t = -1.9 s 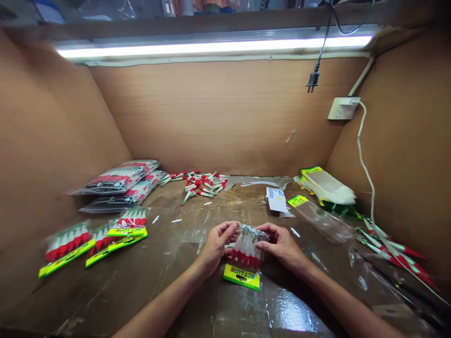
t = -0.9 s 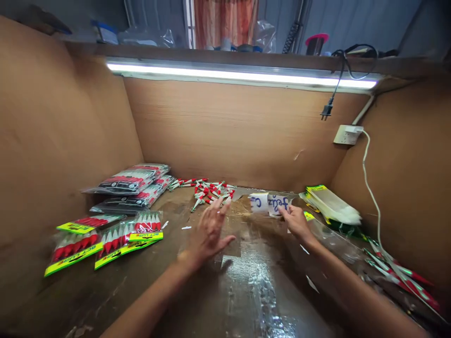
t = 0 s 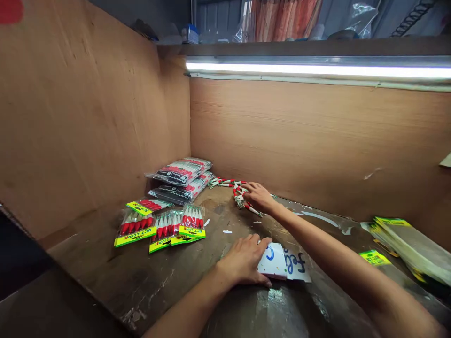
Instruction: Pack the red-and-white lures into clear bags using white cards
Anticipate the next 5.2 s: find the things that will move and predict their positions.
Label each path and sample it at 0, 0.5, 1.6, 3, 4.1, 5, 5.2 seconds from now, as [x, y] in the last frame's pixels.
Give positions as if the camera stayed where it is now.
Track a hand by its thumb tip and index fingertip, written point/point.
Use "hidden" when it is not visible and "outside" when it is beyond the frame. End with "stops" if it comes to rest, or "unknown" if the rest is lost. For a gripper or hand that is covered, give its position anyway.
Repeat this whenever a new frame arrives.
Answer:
folded white card with blue lettering: [282, 263] [285, 257] [273, 258] [276, 252] [281, 260] [276, 257] [277, 257]
red-and-white lure: hidden [313, 246] [286, 273] hidden hidden hidden hidden
red-and-white lure: hidden hidden hidden hidden hidden [304, 257] [287, 252]
left hand: [275, 290]/[273, 241] [273, 283]/[276, 238] [270, 278]/[273, 242] [272, 246]/[272, 240] [279, 278]/[281, 239] [266, 276]/[266, 234] [269, 276]/[268, 238]
right hand: [246, 199]/[244, 200] [314, 240]/[303, 240] [287, 269]/[285, 270] [217, 188]/[215, 183] [261, 206]/[261, 208] [317, 261]/[317, 265] [297, 257]/[294, 258]

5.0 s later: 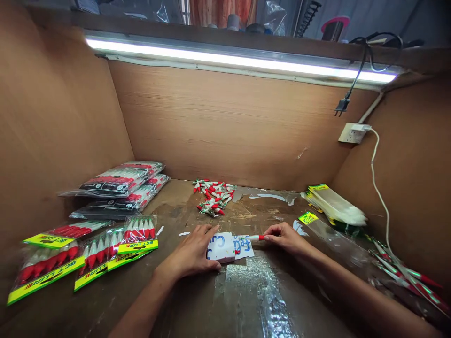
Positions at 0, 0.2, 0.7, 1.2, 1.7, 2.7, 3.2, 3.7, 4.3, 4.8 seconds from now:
red-and-white lure: [254, 238] [241, 239] hidden hidden hidden hidden hidden hidden hidden hidden
red-and-white lure: hidden hidden hidden hidden [234, 183] [229, 206] [246, 231] [238, 246] hidden hidden
red-and-white lure: hidden hidden hidden hidden hidden [201, 215] [198, 221] [195, 227] [198, 226] [227, 226]
left hand: [219, 269]/[220, 228] [221, 267]/[222, 232] [222, 271]/[220, 227] [221, 269]/[219, 226] [222, 263]/[220, 224] [204, 222]/[203, 225] [213, 237]/[208, 225] [225, 267]/[222, 236] [204, 228]/[197, 234] [231, 232]/[233, 234]
right hand: [263, 238]/[265, 241] [248, 240]/[246, 242] [233, 225]/[229, 228] [209, 200]/[211, 201] [236, 185]/[235, 186] [231, 204]/[230, 208] [254, 236]/[253, 236] [237, 246]/[233, 247] [244, 228]/[240, 229] [233, 240]/[225, 234]

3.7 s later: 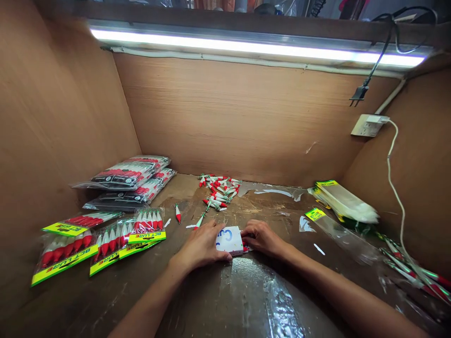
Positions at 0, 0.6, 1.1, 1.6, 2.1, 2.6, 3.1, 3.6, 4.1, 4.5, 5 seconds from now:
folded white card with blue lettering: [233, 240] [234, 246] [234, 246] [239, 239] [239, 242] [241, 248] [241, 248] [241, 248] [241, 248] [242, 240] [243, 226]
red-and-white lure: [201, 220] [204, 219] [233, 219] [254, 227] [247, 237] hidden hidden hidden hidden hidden hidden
red-and-white lure: [178, 214] [178, 214] [178, 214] [178, 214] [178, 214] [179, 212] [207, 213] [247, 214] [243, 216] [256, 213] [262, 210]
left hand: [231, 259]/[227, 230] [210, 221]/[203, 226] [237, 226]/[238, 228] [231, 257]/[229, 223] [236, 259]/[234, 224] [185, 214]/[180, 209] unknown
right hand: [242, 239]/[238, 240] [250, 222]/[245, 223] [239, 233]/[231, 227] [264, 226]/[261, 226] [245, 235]/[242, 237] [252, 223]/[247, 222] [244, 227]/[234, 215] [241, 230]/[234, 226] [244, 224]/[236, 228] [261, 215]/[260, 216] [271, 211]/[267, 212]

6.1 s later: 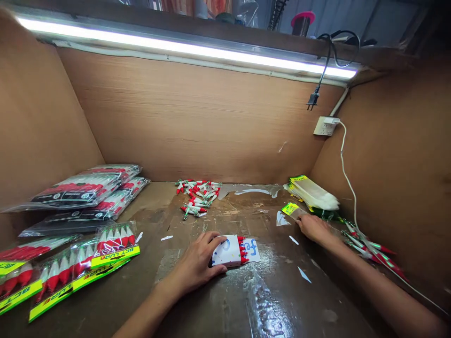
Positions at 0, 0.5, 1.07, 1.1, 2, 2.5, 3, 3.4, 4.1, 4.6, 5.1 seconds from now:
folded white card with blue lettering: [234, 251] [239, 254] [243, 256] [243, 256] [243, 256] [243, 256] [243, 256] [243, 256] [243, 256] [227, 262] [268, 265]
clear bag with yellow header: [310, 223] [308, 215] [253, 233] [250, 231] [258, 232] [257, 243] [241, 256] [234, 267] [207, 257] [198, 258] [200, 263]
left hand: [224, 268]/[228, 239] [229, 272]/[231, 235] [253, 234]/[250, 226] [250, 231]/[247, 226] [250, 233]/[250, 238] [234, 220]/[222, 190] [240, 231]/[236, 248] [238, 246]/[233, 251] [209, 223]/[209, 236] [202, 225]/[201, 237] [209, 232]/[208, 243]
right hand: [297, 220]/[301, 223] [304, 215]/[304, 219] [260, 247]/[250, 248] [257, 252]/[247, 251] [272, 232]/[265, 230] [265, 241]/[263, 244] [267, 235]/[259, 240] [259, 247]/[253, 245] [307, 191]/[298, 193] [229, 283]/[220, 254] [269, 292]/[272, 275]

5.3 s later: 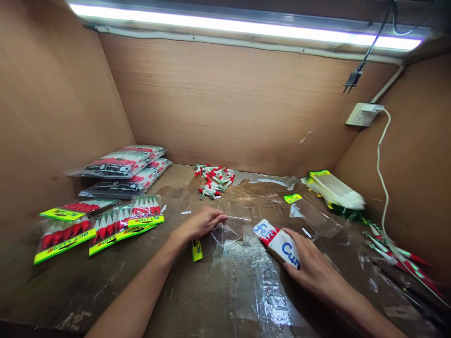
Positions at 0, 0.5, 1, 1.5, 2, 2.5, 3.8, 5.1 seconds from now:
folded white card with blue lettering: [279, 243] [271, 241] [270, 241] [271, 243] [272, 240] [274, 241] [264, 257] [260, 255]
clear bag with yellow header: [216, 238] [217, 243] [218, 246] [218, 250] [218, 251] [222, 252] [217, 271] [219, 263]
left hand: [226, 217]/[223, 227] [230, 221]/[227, 229] [232, 223]/[224, 232] [234, 231]/[227, 237] [236, 230]/[227, 236] [237, 230]/[227, 239] [250, 233]/[250, 239] [253, 242]/[254, 243]
right hand: [289, 263]/[283, 234] [292, 258]/[275, 228] [292, 256]/[275, 229] [294, 257]/[276, 231] [295, 257]/[279, 229] [299, 258]/[282, 231] [294, 272]/[270, 238] [287, 267]/[265, 236]

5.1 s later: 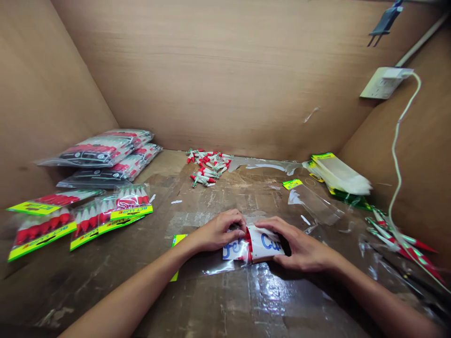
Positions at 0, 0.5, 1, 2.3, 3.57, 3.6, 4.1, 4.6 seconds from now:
folded white card with blue lettering: [254, 245] [250, 245] [245, 252] [252, 246] [256, 246] [257, 245] [215, 164] [217, 181]
clear bag with yellow header: [208, 257] [208, 256] [210, 256] [206, 239] [214, 239] [213, 240] [221, 191] [227, 206]
left hand: [245, 234]/[247, 234] [245, 230]/[246, 232] [249, 233]/[250, 236] [246, 273]/[249, 229] [264, 276]/[259, 232] [265, 273]/[259, 232] [221, 169]/[227, 156] [220, 180]/[227, 159]
right hand: [282, 259]/[259, 227] [275, 263]/[255, 230] [268, 268]/[247, 240] [264, 275]/[251, 229] [260, 273]/[257, 221] [261, 274]/[259, 219] [287, 227]/[300, 193] [282, 226]/[289, 194]

